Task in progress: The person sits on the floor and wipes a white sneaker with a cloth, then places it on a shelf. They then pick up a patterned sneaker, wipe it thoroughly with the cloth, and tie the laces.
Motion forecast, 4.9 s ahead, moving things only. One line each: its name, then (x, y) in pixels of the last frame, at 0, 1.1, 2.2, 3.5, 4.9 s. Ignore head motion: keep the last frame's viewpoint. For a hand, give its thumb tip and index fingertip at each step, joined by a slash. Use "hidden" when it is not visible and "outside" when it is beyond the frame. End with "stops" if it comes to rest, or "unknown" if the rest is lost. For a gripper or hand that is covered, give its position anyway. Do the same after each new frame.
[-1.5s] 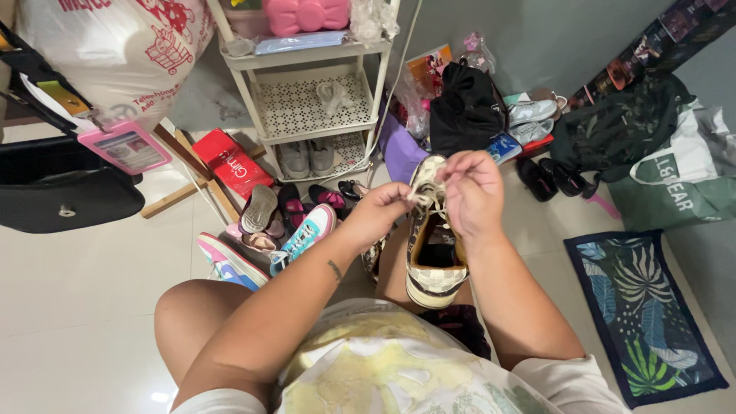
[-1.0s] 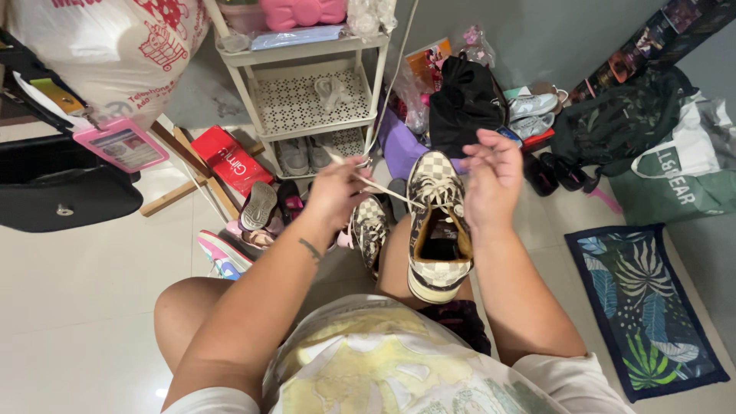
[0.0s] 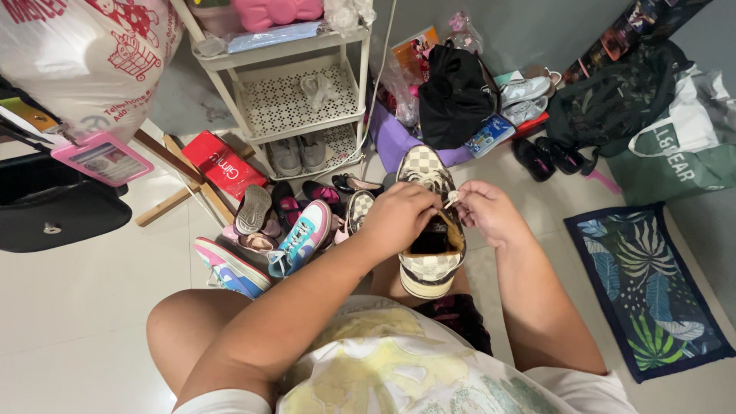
checkered cream and brown sneaker: (430, 224) (427, 226) (426, 226) (422, 226) (416, 220)
cream shoelace: (446, 198) (446, 197) (427, 185) (453, 193) (421, 185)
left hand: (432, 213)/(435, 207) (422, 219)/(430, 209) (419, 179)/(426, 184) (425, 193)/(425, 179) (404, 200)/(405, 196)
right hand: (459, 194)/(457, 197) (469, 178)/(468, 177) (440, 193)/(443, 189) (518, 149)/(525, 132) (442, 213)/(444, 206)

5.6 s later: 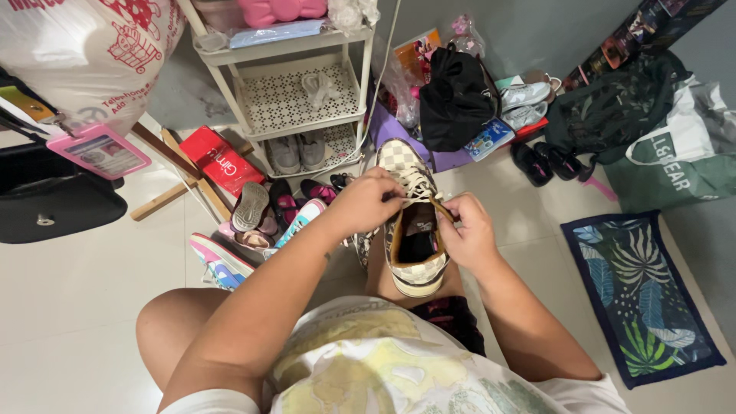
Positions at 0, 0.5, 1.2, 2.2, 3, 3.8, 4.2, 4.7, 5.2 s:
checkered cream and brown sneaker: (414, 219) (414, 219) (415, 219) (418, 218) (423, 215) (419, 188) (422, 183) (426, 178) (407, 153)
cream shoelace: (415, 187) (414, 182) (428, 188) (448, 177) (428, 175) (426, 157) (421, 158) (430, 158) (409, 139)
left hand: (397, 201)/(399, 196) (409, 204)/(408, 194) (396, 216)/(387, 176) (403, 216)/(413, 184) (414, 182)/(413, 182) (422, 194)/(418, 176) (376, 178)/(387, 168) (413, 191)/(393, 150) (377, 177)/(366, 120)
right hand: (441, 214)/(447, 209) (433, 215)/(425, 195) (462, 177)/(468, 176) (492, 134)/(489, 150) (444, 201)/(452, 193) (440, 193)/(450, 192) (453, 190)/(460, 190) (456, 194)/(464, 193) (409, 181)/(407, 158)

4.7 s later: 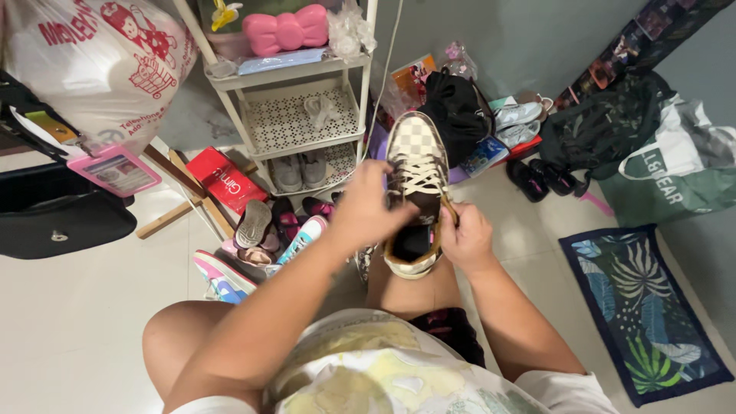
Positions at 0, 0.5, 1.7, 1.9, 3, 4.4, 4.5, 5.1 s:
checkered cream and brown sneaker: (416, 195) (397, 171) (300, 206) (295, 206) (326, 204) (333, 189) (328, 192) (329, 207)
cream shoelace: (419, 176) (398, 159) (330, 188) (328, 188) (317, 186) (319, 174) (318, 175) (346, 176)
left hand: (403, 208)/(383, 169) (369, 195)/(357, 141) (280, 225)/(257, 190) (274, 226)/(258, 193) (288, 201)/(286, 201) (314, 207)/(295, 169) (306, 203)/(283, 168) (298, 204)/(281, 176)
right hand: (445, 210)/(452, 209) (399, 199)/(397, 177) (407, 130)/(396, 150) (392, 143)/(391, 152) (358, 190)/(361, 190) (325, 192)/(325, 184) (322, 191)/(324, 187) (381, 155)/(376, 151)

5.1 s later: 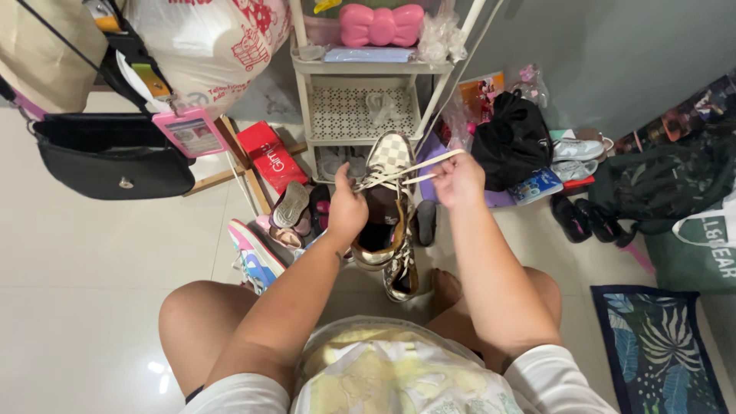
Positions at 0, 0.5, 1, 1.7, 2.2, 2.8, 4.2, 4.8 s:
checkered cream and brown sneaker: (383, 201) (348, 195) (365, 194) (378, 198) (378, 193) (384, 195) (381, 192) (413, 173)
cream shoelace: (403, 175) (406, 178) (365, 169) (378, 168) (376, 169) (359, 176) (389, 165) (404, 152)
left hand: (354, 193)/(344, 163) (326, 199)/(323, 170) (347, 196)/(345, 162) (357, 174)/(352, 174) (368, 188)/(353, 171) (323, 186)/(323, 185) (388, 183)/(385, 175) (361, 182)/(346, 159)
right hand: (442, 161)/(438, 156) (506, 148)/(498, 165) (382, 187)/(385, 183) (405, 182)/(408, 181) (392, 186)/(393, 179) (415, 184)/(413, 178) (404, 185)/(404, 179) (438, 175)/(439, 173)

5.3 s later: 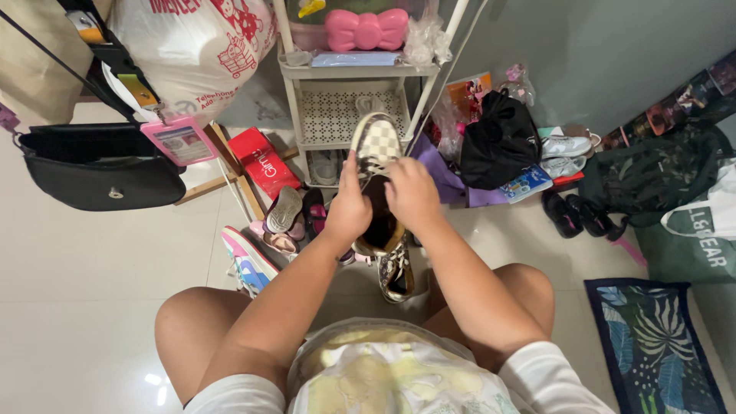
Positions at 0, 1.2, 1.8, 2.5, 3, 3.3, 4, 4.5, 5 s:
checkered cream and brown sneaker: (377, 184) (373, 192) (377, 200) (361, 203) (355, 201) (362, 197) (362, 194) (377, 191) (387, 195)
cream shoelace: (375, 167) (364, 172) (390, 170) (403, 175) (390, 186) (367, 177) (361, 167) (370, 170) (352, 172)
left hand: (361, 195)/(348, 152) (347, 197)/(332, 160) (348, 196)/(331, 165) (335, 198)/(319, 168) (327, 198)/(321, 172) (336, 199)/(326, 170) (343, 170)/(343, 169) (347, 183)/(342, 168) (300, 178)/(307, 178)
right hand: (390, 187)/(389, 169) (374, 175)/(375, 173) (421, 140)/(424, 157) (496, 137)/(480, 160) (470, 149)/(459, 173) (381, 197)/(395, 183) (384, 187)/(386, 181) (390, 187)/(392, 179) (409, 180)/(410, 176)

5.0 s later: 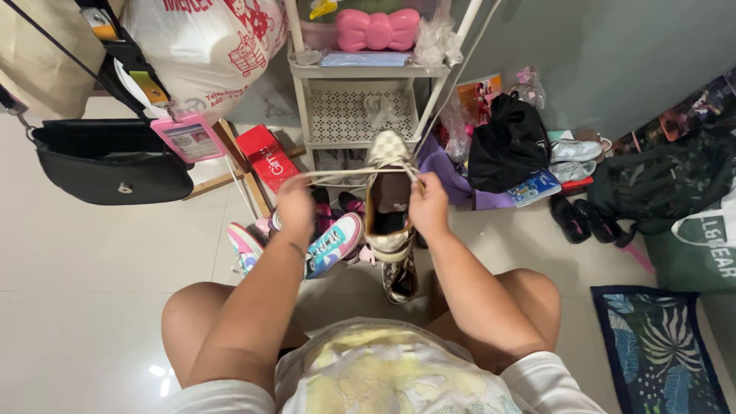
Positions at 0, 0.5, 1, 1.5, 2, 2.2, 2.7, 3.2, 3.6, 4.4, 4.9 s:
checkered cream and brown sneaker: (391, 195) (379, 191) (408, 180) (379, 183) (382, 199) (383, 206) (382, 209) (371, 212) (359, 211) (357, 200) (371, 209)
cream shoelace: (357, 173) (389, 168) (361, 180) (382, 160) (375, 175) (388, 175) (397, 179) (416, 175) (429, 176) (382, 191) (380, 183)
left hand: (304, 177)/(311, 176) (383, 183)/(377, 173) (308, 200)/(295, 204) (360, 187)/(351, 162) (362, 196)/(351, 175) (357, 195)/(349, 180) (358, 194)/(353, 180) (347, 199)/(342, 187) (336, 198)/(333, 184) (332, 196)/(331, 182) (361, 200)/(356, 182)
right hand: (413, 182)/(414, 177) (399, 188)/(401, 181) (427, 178)/(430, 174) (396, 190)/(405, 177) (391, 179)/(391, 177) (403, 173)/(406, 170) (418, 164)/(435, 173) (472, 153)/(464, 166) (508, 155)/(492, 177) (400, 184)/(411, 181) (385, 196)/(385, 187)

